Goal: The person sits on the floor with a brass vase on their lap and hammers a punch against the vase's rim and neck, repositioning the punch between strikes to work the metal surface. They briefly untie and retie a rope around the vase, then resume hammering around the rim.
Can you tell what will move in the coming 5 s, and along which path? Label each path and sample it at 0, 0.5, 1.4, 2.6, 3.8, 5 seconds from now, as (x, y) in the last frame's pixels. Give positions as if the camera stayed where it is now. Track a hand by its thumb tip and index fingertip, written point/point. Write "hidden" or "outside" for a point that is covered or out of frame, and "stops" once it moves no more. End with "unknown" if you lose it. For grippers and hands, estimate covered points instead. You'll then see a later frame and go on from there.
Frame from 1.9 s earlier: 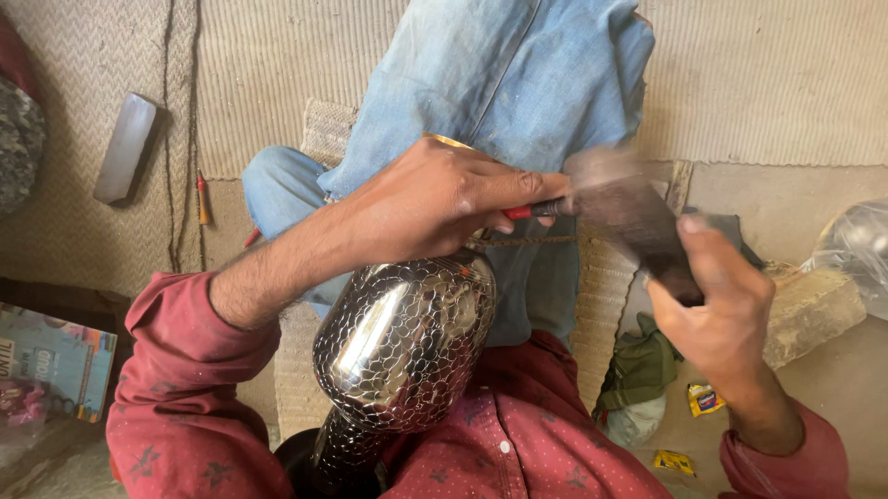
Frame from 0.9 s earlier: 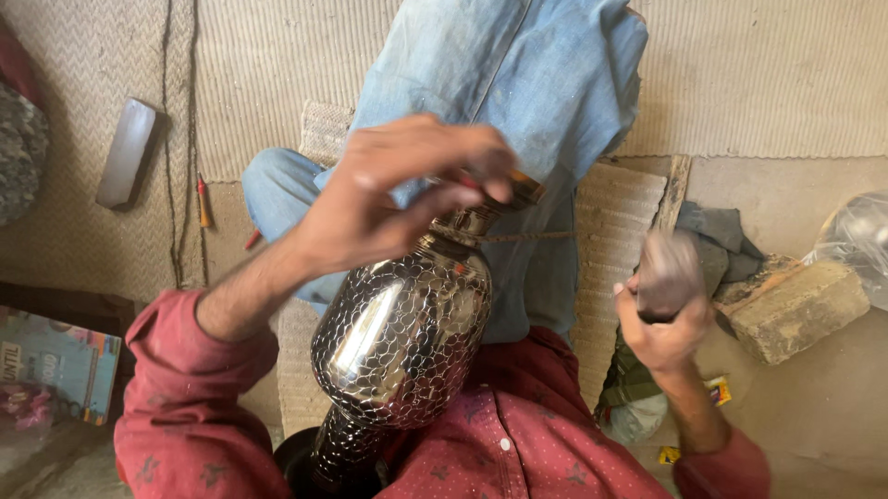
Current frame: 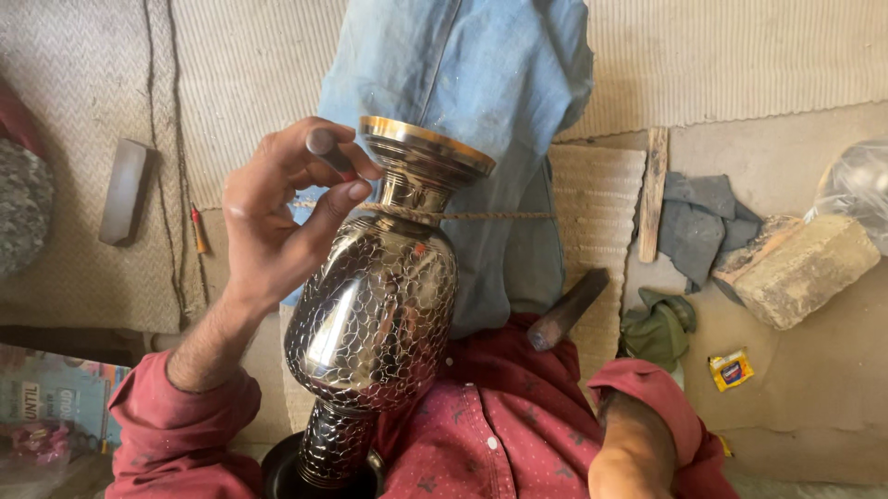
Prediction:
metal punch with red band: (337, 158) (394, 150) (419, 144) (414, 150) (408, 159) (465, 160)
dark wooden mallet bar: (569, 309) (569, 309) (717, 97) (544, 68) (565, 92) (614, 164)
left hand: (360, 181)/(342, 128) (415, 177)/(405, 118) (425, 172)/(418, 112) (424, 180)/(404, 128) (427, 181)/(391, 139) (449, 183)/(480, 135)
right hand: (576, 458)/(563, 476) (574, 310)/(577, 285) (622, 199)/(665, 155) (644, 126)/(571, 25) (656, 140)/(631, 44) (622, 228)/(646, 149)

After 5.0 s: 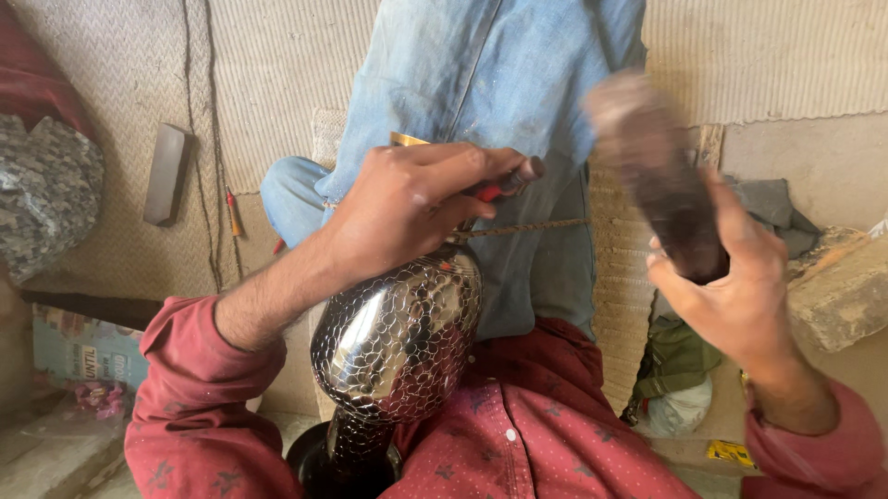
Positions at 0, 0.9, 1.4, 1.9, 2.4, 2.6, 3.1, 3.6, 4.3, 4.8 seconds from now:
metal punch with red band: (501, 184) (491, 187) (482, 191) (440, 156) (417, 156) (416, 162) (468, 178) (515, 210) (500, 199) (487, 188)
dark wooden mallet bar: (662, 180) (675, 239) (815, 251) (580, 108) (529, 32) (541, 72) (770, 75) (635, 229) (652, 227) (668, 165)
left hand: (482, 205)/(519, 161) (477, 208)/(525, 169) (454, 204)/(499, 165) (446, 185)/(436, 111) (439, 187)/(405, 132) (443, 186)/(405, 130) (467, 206)/(465, 151) (494, 230)/(544, 180) (491, 222)/(536, 177) (469, 213)/(500, 170)
right hand: (664, 252)/(702, 176) (612, 271)/(658, 244) (707, 254)/(785, 223) (679, 149)/(654, 31) (663, 103)/(552, 10) (660, 120)/(562, 7) (699, 187)/(717, 134) (646, 268)/(687, 222) (632, 276)/(688, 220) (681, 219)/(723, 160)

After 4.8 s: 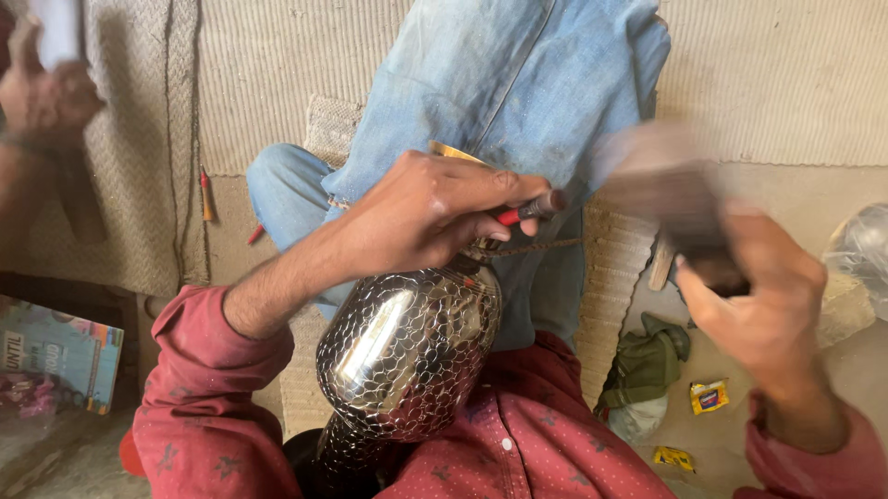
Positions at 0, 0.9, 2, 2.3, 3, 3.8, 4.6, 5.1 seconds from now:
metal punch with red band: (523, 212) (464, 193) (302, 233) (326, 215) (492, 197) (517, 208) (521, 219) (520, 211)
dark wooden mallet bar: (680, 205) (599, 145) (474, 371) (473, 411) (757, 265) (833, 273) (654, 233) (688, 236)
left hand: (499, 233)/(542, 197) (473, 216)/(448, 181) (338, 235)/(315, 205) (360, 231)/(341, 192) (492, 221)/(504, 181) (505, 225)/(529, 183) (499, 231)/(546, 195) (514, 226)/(551, 175)
right hand: (684, 256)/(735, 209) (708, 189)/(643, 87) (514, 433)/(475, 364) (524, 452)/(473, 393) (680, 367)/(731, 267) (722, 296)/(799, 267) (702, 284)/(740, 246) (691, 275)/(747, 245)

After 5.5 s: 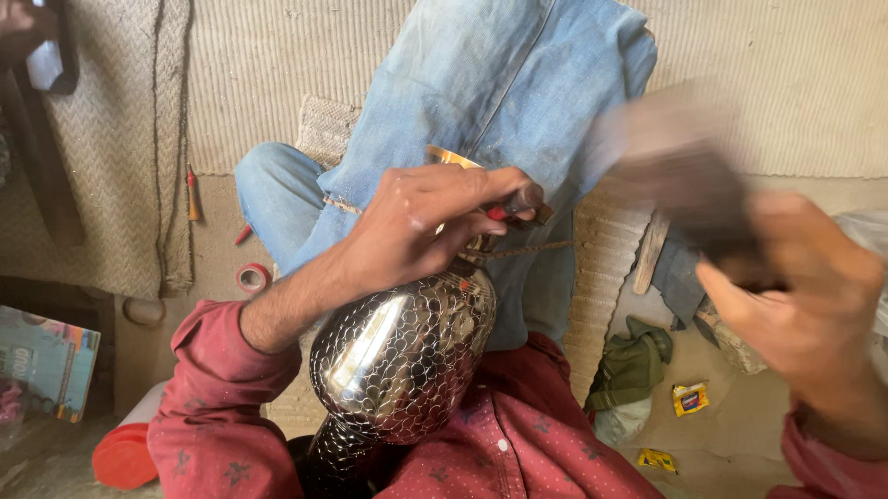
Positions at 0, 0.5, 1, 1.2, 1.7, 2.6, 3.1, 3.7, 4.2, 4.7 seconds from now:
metal punch with red band: (508, 207) (502, 198) (520, 207) (520, 214) (540, 238) (496, 192) (493, 192) (479, 203) (483, 205) (510, 204)
dark wooden mallet bar: (687, 187) (625, 174) (816, 191) (635, 225) (691, 251) (722, 174) (648, 139) (627, 149) (702, 149) (660, 184)
left hand: (491, 224)/(522, 180) (499, 220)/(511, 172) (498, 230)/(541, 176) (501, 230)/(549, 181) (511, 250)/(577, 222) (489, 219)/(501, 160) (486, 223)/(491, 172) (484, 228)/(470, 184) (491, 229)/(466, 203) (498, 230)/(503, 191)
right hand: (702, 262)/(736, 197) (690, 232)/(684, 154) (720, 255)/(767, 233) (684, 273)/(715, 237) (651, 279)/(705, 249) (700, 247)/(785, 189) (678, 221)/(654, 126) (708, 233)/(680, 135) (734, 223)/(783, 125) (694, 249)/(709, 163)

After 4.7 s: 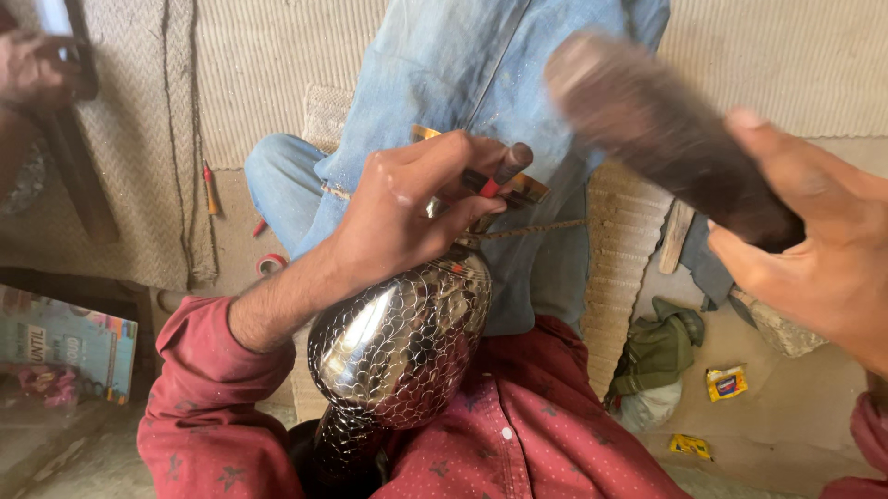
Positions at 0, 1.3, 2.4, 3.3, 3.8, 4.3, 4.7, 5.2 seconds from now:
metal punch with red band: (501, 176) (523, 197) (473, 159) (444, 148) (486, 167) (503, 175) (532, 217) (534, 241)
dark wooden mallet bar: (673, 144) (661, 241) (717, 91) (590, 38) (655, 132) (677, 155) (724, 219) (624, 262)
left hand: (491, 205)/(492, 161) (494, 202)/(553, 179) (467, 188)/(476, 112) (458, 182)/(435, 122) (481, 202)/(487, 141) (488, 203)/(505, 154) (495, 234)/(560, 196) (496, 250)/(565, 228)
right hand: (717, 217)/(727, 112) (621, 288)/(688, 234) (708, 181)/(783, 58) (725, 119)/(601, 18) (739, 192)/(740, 102) (686, 238)/(705, 160) (643, 277)/(680, 232) (629, 291)/(692, 269)

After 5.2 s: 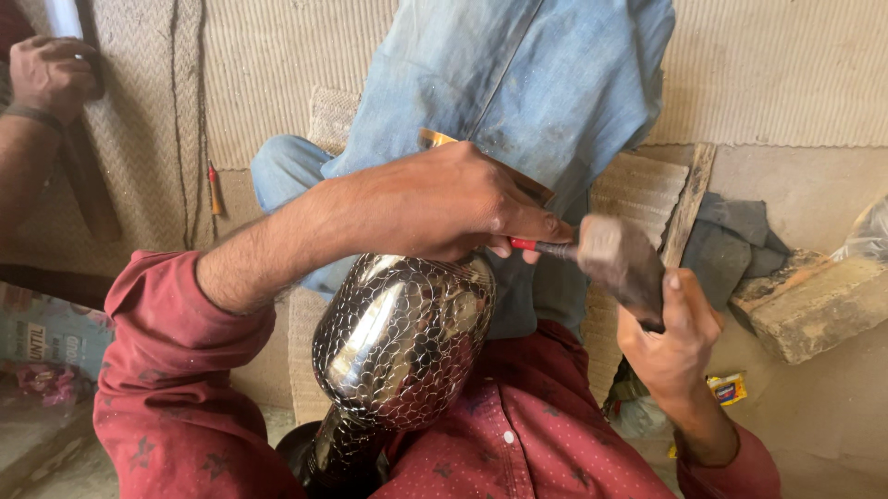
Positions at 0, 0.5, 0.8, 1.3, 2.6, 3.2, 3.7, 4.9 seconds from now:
metal punch with red band: (540, 247) (497, 165) (495, 171) (458, 167) (328, 226) (308, 211) (357, 222) (481, 168)
dark wooden mallet bar: (626, 269) (668, 228) (822, 181) (598, 59) (483, 383) (491, 372) (498, 326) (677, 241)
left hand: (502, 255)/(571, 235) (484, 208)/(502, 140) (485, 207)/(506, 141) (466, 202)/(457, 147) (356, 230)/(333, 197) (339, 218)/(315, 180) (365, 238)/(368, 209) (483, 200)/(487, 144)
right hand: (629, 298)/(692, 277) (657, 266)/(719, 232) (709, 223)/(802, 170) (684, 134)/(637, 10) (530, 416)/(502, 362) (533, 437)/(482, 353) (522, 409)/(478, 347) (591, 279)/(615, 269)

